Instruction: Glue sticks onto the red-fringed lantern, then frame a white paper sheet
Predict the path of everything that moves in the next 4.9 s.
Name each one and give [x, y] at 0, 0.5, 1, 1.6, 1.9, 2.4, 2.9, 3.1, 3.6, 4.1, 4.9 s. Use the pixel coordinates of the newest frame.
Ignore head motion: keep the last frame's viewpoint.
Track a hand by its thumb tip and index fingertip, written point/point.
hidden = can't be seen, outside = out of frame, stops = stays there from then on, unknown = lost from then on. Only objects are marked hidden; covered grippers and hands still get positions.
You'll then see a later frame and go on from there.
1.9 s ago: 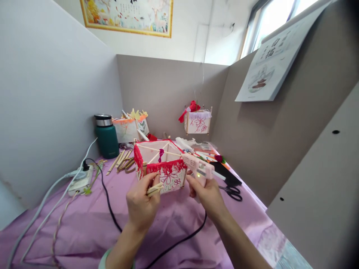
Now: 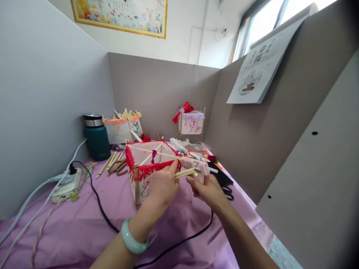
pink glue gun: [196, 167] [198, 165] [197, 165] [198, 168] [197, 165] [194, 162] [196, 161] [205, 167] [196, 180] [199, 183] [199, 183]
bunch of short wooden sticks: [185, 173] [181, 174] [181, 175] [181, 174] [182, 172] [181, 173] [180, 174] [162, 176] [111, 137] [114, 136] [117, 135]
left hand: [174, 175]/[177, 161] [169, 177]/[171, 161] [170, 176]/[170, 161] [171, 175]/[170, 160] [171, 173]/[170, 159] [171, 174]/[170, 160] [171, 174]/[170, 160] [160, 170]/[161, 162] [118, 143]/[119, 143] unknown
right hand: [187, 176]/[194, 190] [187, 174]/[192, 185] [187, 174]/[193, 188] [187, 176]/[193, 189] [187, 173]/[193, 187] [186, 171]/[190, 180] [188, 171]/[192, 180] [194, 174]/[194, 175] [191, 181]/[196, 193] [195, 167]/[194, 168] [184, 157]/[180, 158]

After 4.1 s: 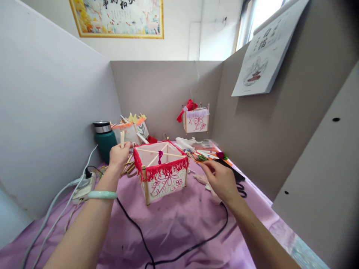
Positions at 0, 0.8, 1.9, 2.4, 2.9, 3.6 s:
red-fringed lantern: [161, 171] [162, 171] hidden [159, 169] [157, 161] [156, 153]
bunch of short wooden sticks: [121, 140] [125, 139] hidden hidden hidden [125, 155]
right hand: [203, 165]/[201, 167] [190, 156]/[187, 157] [193, 168]/[191, 165] [185, 175]/[182, 177] [179, 146]/[178, 150] [156, 139]/[155, 140]

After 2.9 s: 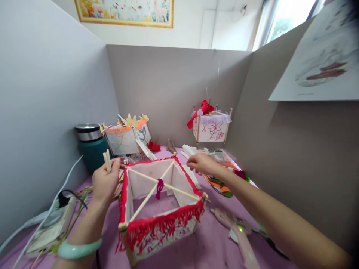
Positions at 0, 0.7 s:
red-fringed lantern: [162, 201] [159, 177]
right hand: [190, 165]/[188, 169] [159, 146]/[157, 146]

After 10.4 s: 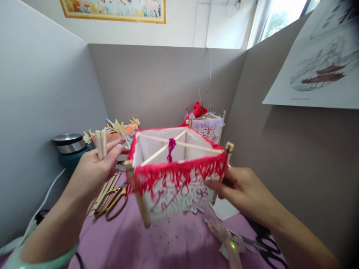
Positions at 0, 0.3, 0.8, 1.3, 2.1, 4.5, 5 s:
red-fringed lantern: [177, 172] [173, 131] [163, 146] [164, 146] [168, 149] stops
bunch of short wooden sticks: [102, 144] [89, 159] [103, 189] [117, 193] [119, 199] [122, 200] [123, 196]
left hand: [123, 148]/[125, 146] [115, 156]/[120, 155] [118, 179]/[123, 182] [127, 187]/[129, 192] [123, 190]/[129, 186] [124, 191]/[129, 187] [131, 192]/[132, 198]
right hand: [208, 181]/[216, 191] [191, 140]/[193, 147] [175, 151]/[178, 155] [177, 151]/[180, 156] [183, 153]/[187, 156] [187, 154]/[185, 156] [208, 170]/[206, 173]

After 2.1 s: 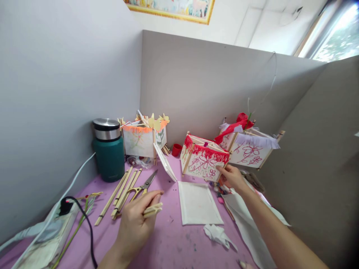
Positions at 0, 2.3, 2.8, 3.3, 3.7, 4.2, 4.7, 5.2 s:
red-fringed lantern: [204, 159] [197, 158] [204, 158] stops
pink glue gun: outside outside outside outside outside [144, 201] [118, 192] [120, 197]
bunch of short wooden sticks: [153, 210] [157, 213] [153, 205] [181, 252] outside [115, 234] [112, 203] [195, 218]
crumpled white tissue: [219, 236] [219, 236] [219, 236] [219, 236] [219, 236] [219, 236] [219, 236] [211, 230]
left hand: [158, 200]/[163, 196] [161, 203]/[164, 197] [163, 203]/[161, 209] unknown
right hand: [216, 167]/[217, 170] [214, 168]/[211, 169] [247, 197]/[243, 199] outside outside/[247, 261] [162, 265]/[155, 243] outside [219, 235]/[215, 233]

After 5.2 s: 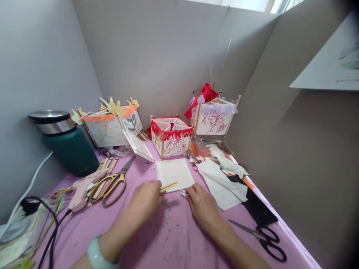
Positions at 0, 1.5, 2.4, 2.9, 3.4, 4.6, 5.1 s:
bunch of short wooden sticks: [168, 187] [139, 164] [121, 147] [141, 144] [158, 134] [150, 125] [143, 121]
paper panel with yellow flower: [175, 173] [180, 162] [178, 160] [174, 155] [178, 152] stops
paper panel with pink drawing: [138, 146] [138, 146] [139, 145] [141, 145] [148, 142] stops
crumpled white tissue: [184, 193] hidden [202, 187] stops
left hand: [160, 190]/[158, 192] [155, 165]/[154, 164] [131, 151]/[127, 146] [142, 149]/[143, 146] [156, 137]/[155, 137] [146, 131]/[146, 131] [138, 130]/[141, 129]
right hand: [190, 194]/[187, 194] [191, 174]/[188, 175] [198, 152]/[195, 153] [177, 142]/[174, 134] [193, 144]/[192, 138] [192, 155]/[195, 161] [191, 156]/[193, 162]

